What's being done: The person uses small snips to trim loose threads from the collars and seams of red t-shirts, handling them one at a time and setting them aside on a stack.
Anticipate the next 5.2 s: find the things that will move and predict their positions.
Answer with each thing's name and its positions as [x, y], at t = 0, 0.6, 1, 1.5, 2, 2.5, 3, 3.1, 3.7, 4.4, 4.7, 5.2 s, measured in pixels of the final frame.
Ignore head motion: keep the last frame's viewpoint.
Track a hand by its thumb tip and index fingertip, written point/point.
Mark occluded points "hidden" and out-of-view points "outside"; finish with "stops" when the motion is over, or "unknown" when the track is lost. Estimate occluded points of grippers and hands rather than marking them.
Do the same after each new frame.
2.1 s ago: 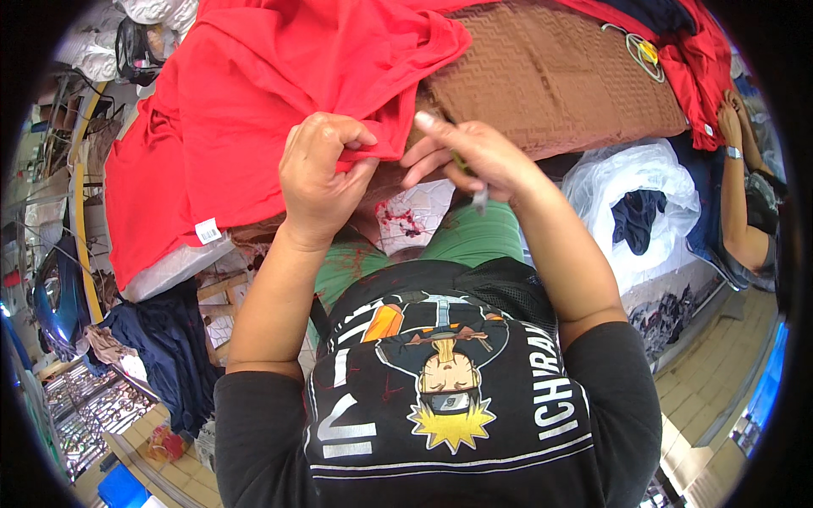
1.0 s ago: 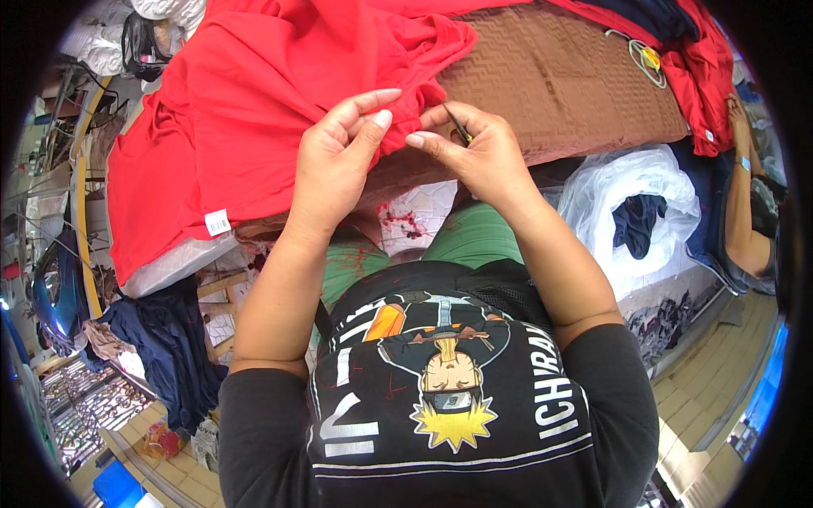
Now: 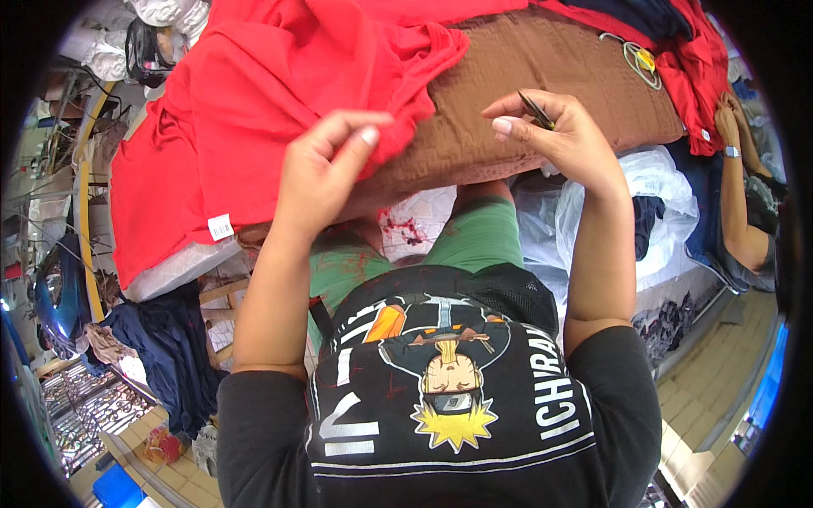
red t-shirt: [292, 95] [274, 78] [291, 74] outside [362, 45] [407, 94] [380, 91] [400, 92] [391, 100] [398, 99] stops
small yellow-handled thread snips: [539, 113] [568, 37] [472, 44] hidden [634, 59] [591, 112] [602, 121] [608, 142] [551, 162] [570, 171] [551, 174] [571, 163]
left hand: [371, 133]/[383, 120] [407, 89]/[411, 72] [426, 96]/[414, 75] outside [254, 100]/[194, 70] [406, 129]/[392, 114] [473, 157]/[471, 110] [517, 153]/[532, 127] [514, 163]/[523, 129] [520, 164]/[525, 139] [518, 160]/[521, 144] [523, 148]/[517, 147]
right hand: [495, 126]/[491, 119] [566, 1]/[546, 4] [439, 42]/[444, 53] unknown

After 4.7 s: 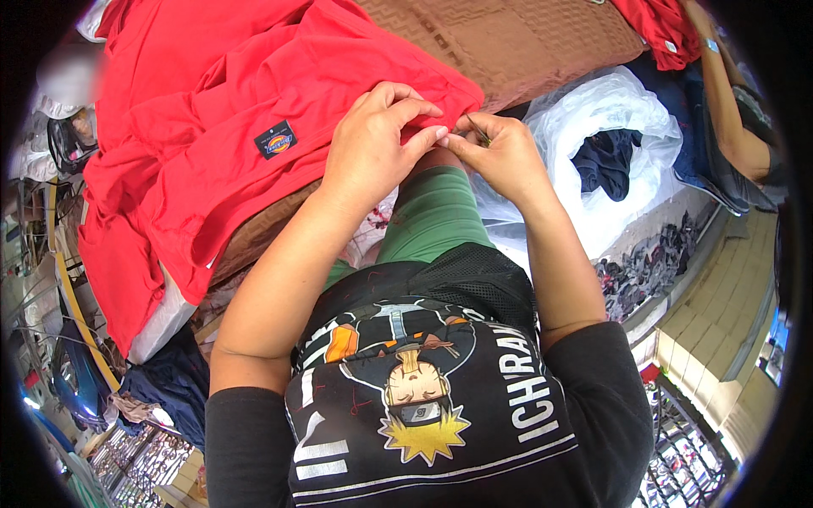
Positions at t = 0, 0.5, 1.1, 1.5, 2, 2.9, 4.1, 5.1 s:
red t-shirt: [267, 114] [264, 118] [266, 122] [260, 124] [223, 162] [236, 135] [228, 151] [216, 160]
small yellow-handled thread snips: [480, 135] [495, 118] [479, 120] [475, 123] [446, 82] [358, 122] [322, 110] [301, 151]
left hand: [431, 131]/[430, 111] [433, 115]/[428, 115] [431, 112]/[432, 114] [437, 129]/[427, 126] [188, 154]/[202, 139] [300, 127]/[304, 128] [200, 176]/[197, 148] [264, 171]/[265, 164]
right hand: [442, 142]/[457, 139] [466, 132]/[477, 97] [465, 129]/[460, 117] [465, 130]/[458, 110] [425, 95]/[417, 60] [343, 135]/[342, 121] [298, 136]/[300, 119] [289, 166]/[287, 146]

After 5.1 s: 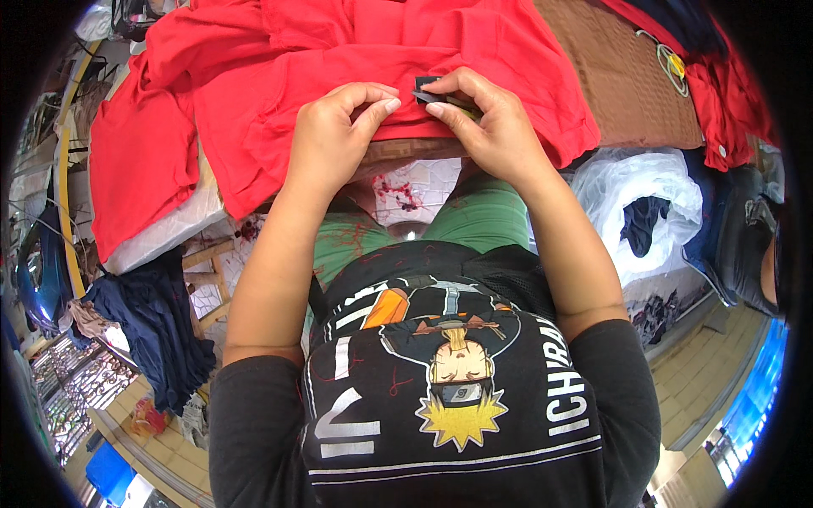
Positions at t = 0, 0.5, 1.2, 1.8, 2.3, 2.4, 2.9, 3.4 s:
red t-shirt: [356, 66] [348, 66] [343, 66] [344, 78] [343, 80] [342, 80] [339, 81] [328, 81]
small yellow-handled thread snips: [447, 103] [449, 110] [549, 65] [523, 76] [526, 78] [525, 76] [436, 118] [410, 115]
left hand: [390, 103]/[388, 98] [378, 111]/[386, 157] [389, 123]/[391, 106] [395, 171]/[396, 151] [344, 228]/[338, 217] [356, 165]/[357, 149] [378, 141]/[365, 121] [350, 127]/[351, 125]
right hand: [429, 111]/[433, 91] [442, 115]/[444, 97] [520, 59]/[515, 46] [505, 70]/[503, 60] [505, 73]/[504, 60] [506, 72]/[505, 59] [432, 122]/[406, 100] [391, 125]/[381, 110]

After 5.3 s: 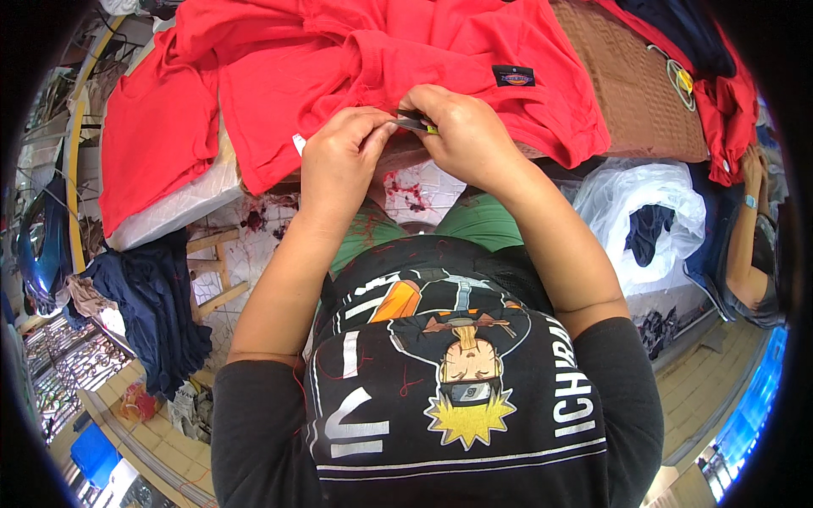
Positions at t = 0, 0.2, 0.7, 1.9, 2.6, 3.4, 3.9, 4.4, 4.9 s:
small yellow-handled thread snips: [418, 122] [407, 124] [418, 111] [433, 126] [476, 79] [517, 77] [519, 75] [428, 121] [431, 118]
left hand: [388, 128]/[385, 117] [390, 132]/[387, 122] [378, 111]/[374, 109] [356, 117]/[372, 123] [402, 129]/[382, 112] [411, 138]/[388, 120] [395, 130]/[391, 121] [396, 131]/[392, 123] [394, 120]/[389, 119]
right hand: [418, 126]/[409, 110] [401, 130]/[395, 111] [415, 118]/[412, 106] [435, 123]/[414, 103] [476, 79]/[469, 63] [509, 80]/[502, 58] [501, 84]/[503, 61] [439, 127]/[425, 109] [442, 127]/[430, 108]

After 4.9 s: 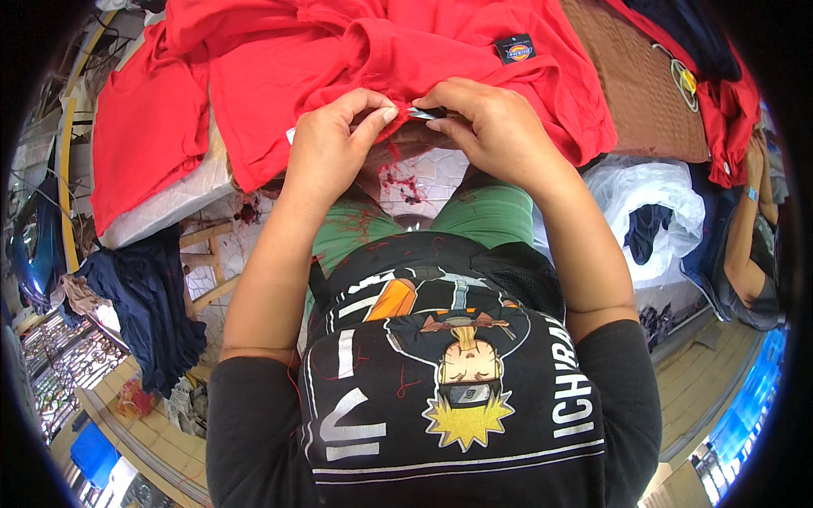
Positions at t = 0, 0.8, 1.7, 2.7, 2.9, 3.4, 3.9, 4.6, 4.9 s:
red t-shirt: [356, 63] [355, 63] [350, 56] [350, 63] [349, 64] [355, 53] [357, 45] stops
small yellow-handled thread snips: [429, 113] [445, 108] [468, 108] [429, 124] [459, 112] [468, 102] [462, 97] [469, 89] [444, 112]
left hand: [390, 114]/[385, 113] [394, 140]/[396, 119] [398, 119]/[393, 105] [397, 166]/[389, 149] [388, 172]/[381, 138] [392, 111]/[394, 100] [412, 102]/[412, 87] [407, 89]/[410, 89] [408, 93]/[410, 91]
right hand: [441, 122]/[428, 103] [443, 122]/[437, 93] [438, 115]/[442, 99] [438, 132]/[432, 114] [454, 126]/[440, 97] [433, 110]/[429, 103] [428, 101]/[431, 99] [460, 104]/[465, 85] [466, 127]/[466, 113]

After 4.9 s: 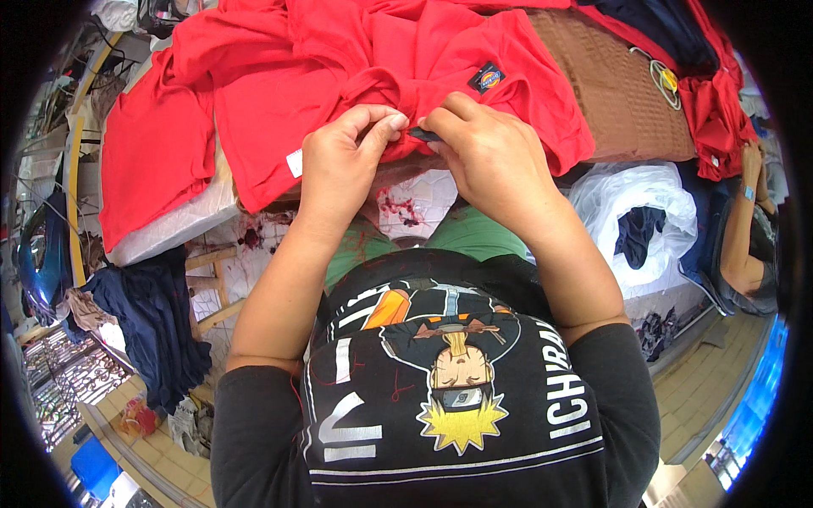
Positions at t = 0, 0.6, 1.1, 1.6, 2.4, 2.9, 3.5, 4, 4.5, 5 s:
red t-shirt: [349, 79] [324, 82] [348, 86] [387, 78] [377, 64] [388, 69] [387, 69] stops
small yellow-handled thread snips: [426, 135] [431, 139] [467, 163] [575, 102] [527, 109] [539, 110] [516, 121] [512, 119] [486, 119] [520, 110]
left hand: [393, 119]/[396, 117] [394, 146]/[402, 140] [356, 123]/[349, 101] [400, 30]/[402, 29] [451, 91]/[442, 86] [416, 111]/[402, 128] [449, 113]/[443, 103] [451, 104]/[447, 101] [455, 110]/[454, 105] [441, 109]/[439, 109]
right hand: [446, 147]/[445, 134] [449, 145]/[446, 130] [447, 171]/[435, 139] [557, 96]/[537, 73] [511, 115]/[505, 92] [522, 110]/[510, 87] [493, 124]/[494, 108] [493, 126]/[500, 100] [484, 126]/[492, 113] [505, 111]/[495, 85]

